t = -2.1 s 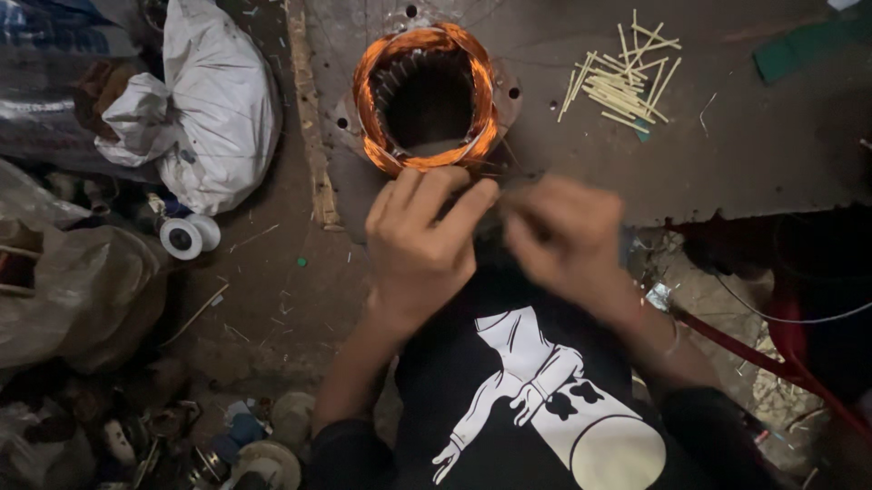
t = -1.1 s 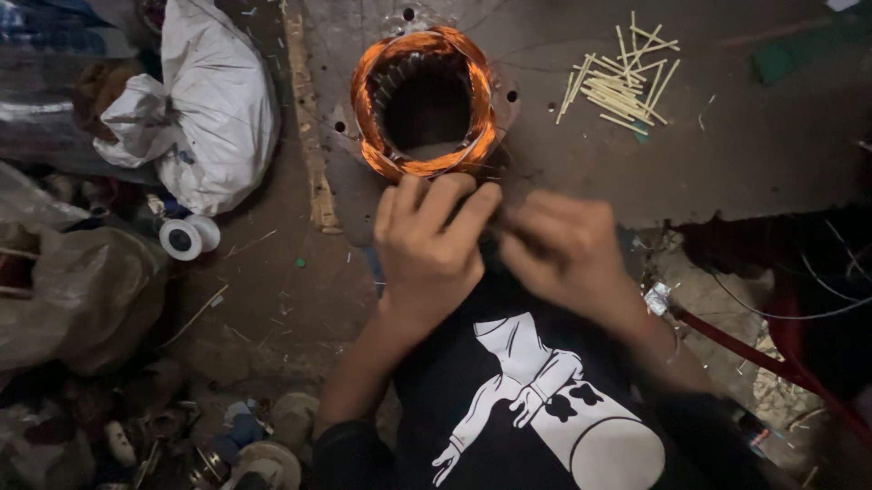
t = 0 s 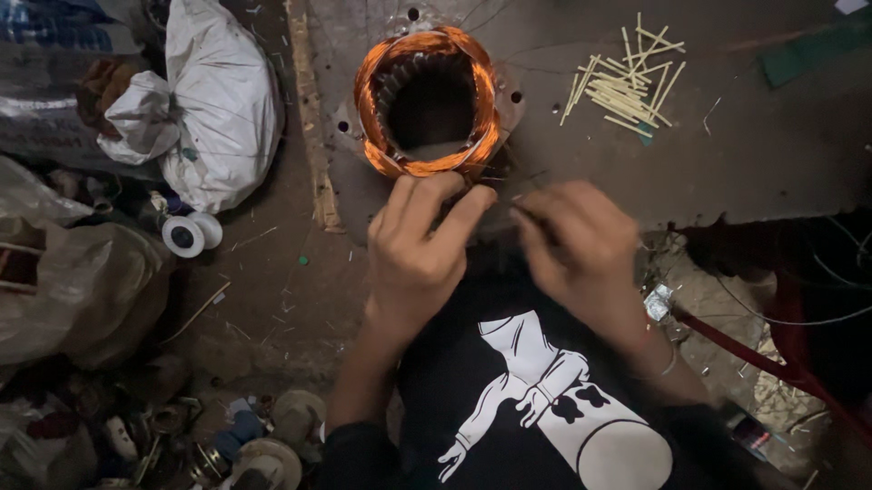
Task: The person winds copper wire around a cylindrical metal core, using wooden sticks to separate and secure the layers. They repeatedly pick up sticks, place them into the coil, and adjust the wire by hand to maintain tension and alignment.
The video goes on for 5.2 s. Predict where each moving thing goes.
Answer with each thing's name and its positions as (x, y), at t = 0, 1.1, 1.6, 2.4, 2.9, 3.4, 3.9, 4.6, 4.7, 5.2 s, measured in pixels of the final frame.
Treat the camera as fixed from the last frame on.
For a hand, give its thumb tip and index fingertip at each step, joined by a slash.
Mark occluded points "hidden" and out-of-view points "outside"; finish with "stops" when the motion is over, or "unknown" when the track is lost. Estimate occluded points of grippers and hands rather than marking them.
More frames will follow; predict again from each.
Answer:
left hand: (466, 210)/(483, 184) (477, 203)/(488, 167) (483, 223)/(498, 191) (491, 235)/(497, 203) (493, 232)/(503, 201) (494, 233)/(502, 201) (441, 219)/(420, 215) (440, 219)/(423, 216) (435, 222)/(418, 219) (441, 253)/(420, 248)
right hand: (518, 223)/(524, 207) (624, 227)/(630, 224) (527, 224)/(536, 212) (515, 230)/(530, 213) (517, 243)/(531, 224) (520, 239)/(534, 226) (638, 182)/(656, 162) (532, 197)/(541, 209) (561, 200)/(562, 211) (516, 191)/(549, 168)

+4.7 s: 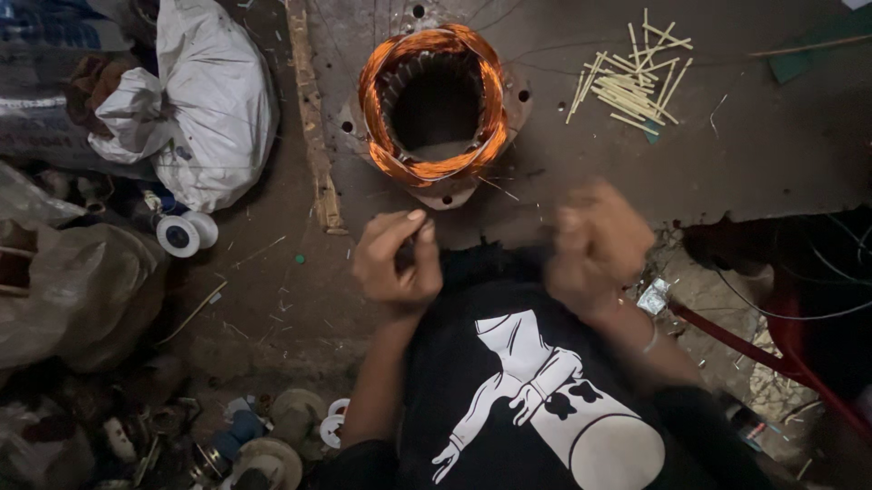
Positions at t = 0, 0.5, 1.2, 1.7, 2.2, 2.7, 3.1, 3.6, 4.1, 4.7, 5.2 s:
left hand: (427, 220)/(409, 217) (432, 252)/(411, 247) (521, 235)/(511, 197) (511, 221)/(508, 202) (514, 216)/(509, 201) (510, 221)/(507, 205) (513, 223)/(509, 206) (519, 223)/(515, 209) (555, 289)/(558, 266) (514, 199)/(541, 155) (444, 286)/(435, 274)
right hand: (552, 198)/(553, 208) (507, 189)/(540, 166) (544, 216)/(559, 199) (559, 204)/(550, 182) (550, 187)/(538, 174) (549, 188)/(543, 209) (546, 198)/(548, 212) (564, 196)/(550, 210) (602, 225)/(597, 223) (732, 307)/(714, 288) (588, 147)/(561, 124)

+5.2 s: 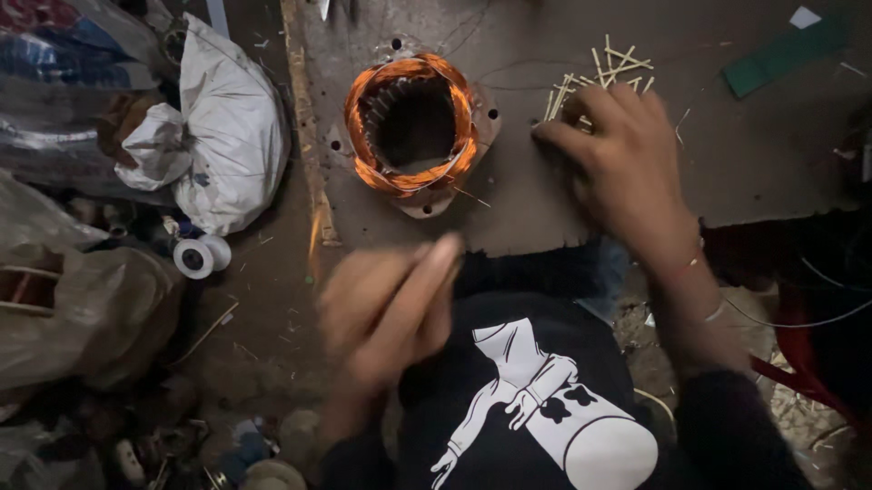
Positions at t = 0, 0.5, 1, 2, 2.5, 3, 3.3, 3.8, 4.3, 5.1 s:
metal stator core with copper windings: (411, 125) (411, 125) (411, 125) (411, 125) (411, 125) (411, 125) (411, 125) (411, 125) (411, 125) (431, 141)
thin pale yellow stick: hidden hidden (570, 176) (530, 186) (519, 192) (507, 203) (493, 202) (486, 201) stops
left hand: (433, 281)/(422, 267) (522, 294)/(531, 283) (468, 203)/(474, 180) (486, 194)/(478, 181) (482, 201)/(472, 192) (469, 196)/(453, 196) (463, 198)/(444, 200) (465, 196)/(450, 189) (541, 398)/(548, 388) (419, 246)/(392, 212)
right hand: (574, 156)/(546, 136) (578, 93)/(573, 81) (567, 181)/(575, 162) (535, 190)/(543, 181) (517, 200)/(525, 188) (510, 208)/(518, 200) (499, 207)/(508, 196) (514, 204)/(521, 185) (542, 221)/(537, 208) (514, 177)/(520, 120)

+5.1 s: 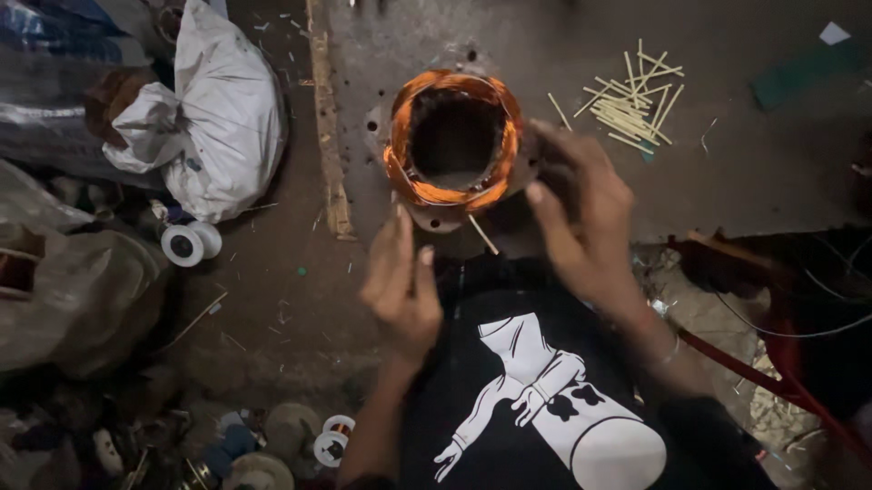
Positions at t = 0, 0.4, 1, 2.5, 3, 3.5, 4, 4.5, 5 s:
left hand: (428, 247)/(403, 212) (492, 256)/(493, 248) (494, 243)/(506, 243) (496, 227)/(521, 216) (494, 241)/(529, 211) (479, 223)/(492, 221) (487, 219)/(500, 193) (496, 237)/(509, 217) (496, 227)/(498, 223)
right hand: (533, 181)/(544, 123) (535, 177)/(552, 169) (624, 187)/(615, 196) (569, 295)/(563, 284) (600, 320)/(588, 302) (685, 308)/(687, 268) (492, 246)/(522, 199) (512, 247)/(513, 237) (518, 247)/(519, 237)

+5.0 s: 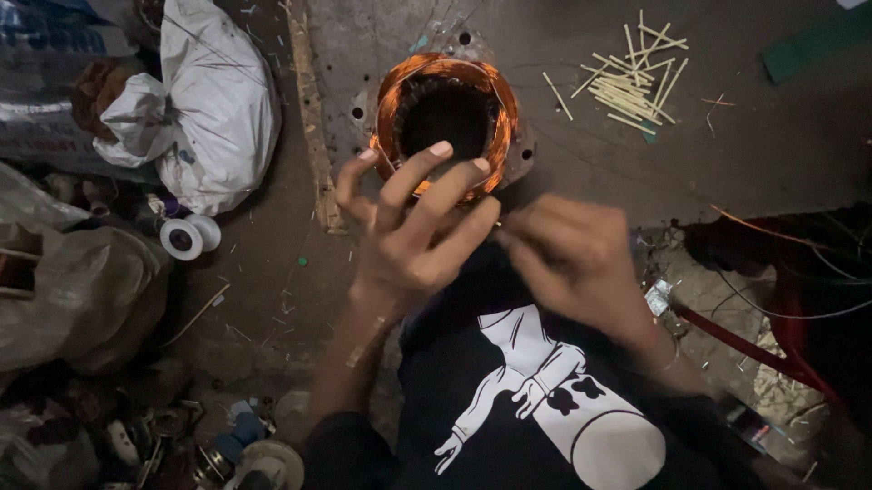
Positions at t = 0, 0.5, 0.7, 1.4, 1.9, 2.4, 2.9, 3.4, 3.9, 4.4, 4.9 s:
metal stator core with copper windings: (444, 127) (444, 127) (444, 128) (428, 118) stops
thin pale yellow stick: (557, 95) (557, 95) (557, 95) (557, 95) (548, 85) (592, 168) (664, 306) (650, 304) (611, 302) (589, 287) (641, 325)
left hand: (487, 214)/(489, 209) (487, 211)/(489, 203) (487, 210)/(488, 200) (450, 255)/(447, 263) (539, 281)/(554, 273) (609, 373)/(609, 356) (585, 348)/(569, 332) (578, 342)/(559, 331) (573, 341)/(556, 308) (555, 311)/(526, 276) (587, 332)/(576, 306)
right hand: (509, 235)/(511, 224) (500, 223)/(504, 215) (503, 219)/(505, 207) (615, 217)/(616, 198) (558, 103)/(575, 96) (636, 129)/(657, 128) (676, 316)/(654, 308) (661, 316)/(643, 301) (607, 315)/(595, 303) (585, 305)/(573, 286) (623, 333)/(620, 310)

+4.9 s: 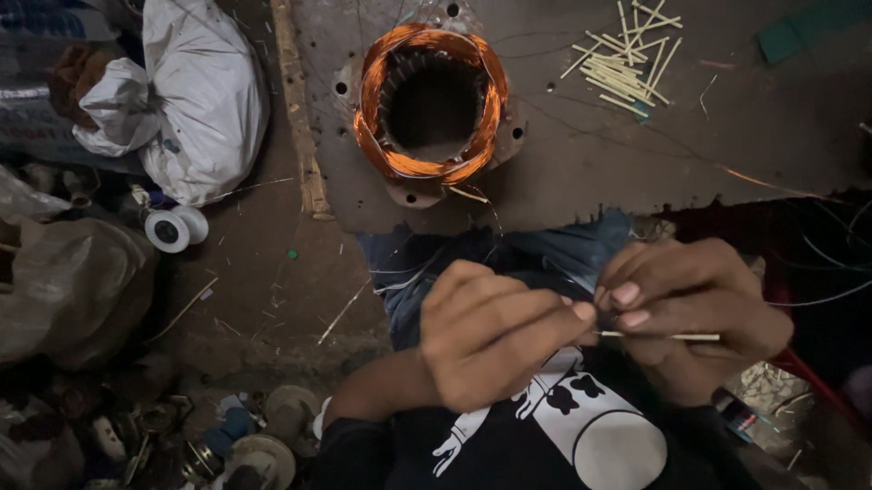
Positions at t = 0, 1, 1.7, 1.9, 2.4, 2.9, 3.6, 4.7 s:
thin pale yellow stick: (659, 336) (636, 324) (658, 308) (674, 324) (682, 331) (710, 351) (689, 304) (533, 277)
left hand: (594, 334)/(584, 309) (556, 322)/(570, 312) (492, 255)/(513, 230) (534, 275)/(549, 244) (589, 303)/(598, 280) (627, 321)/(646, 303) (597, 292)/(612, 270) (504, 248)/(501, 235)
right hand: (632, 336)/(629, 311) (608, 327)/(605, 303) (633, 297)/(636, 283) (643, 315)/(652, 297) (656, 305)/(669, 299) (669, 326)/(690, 314) (636, 284)/(651, 269) (554, 318)/(571, 311)

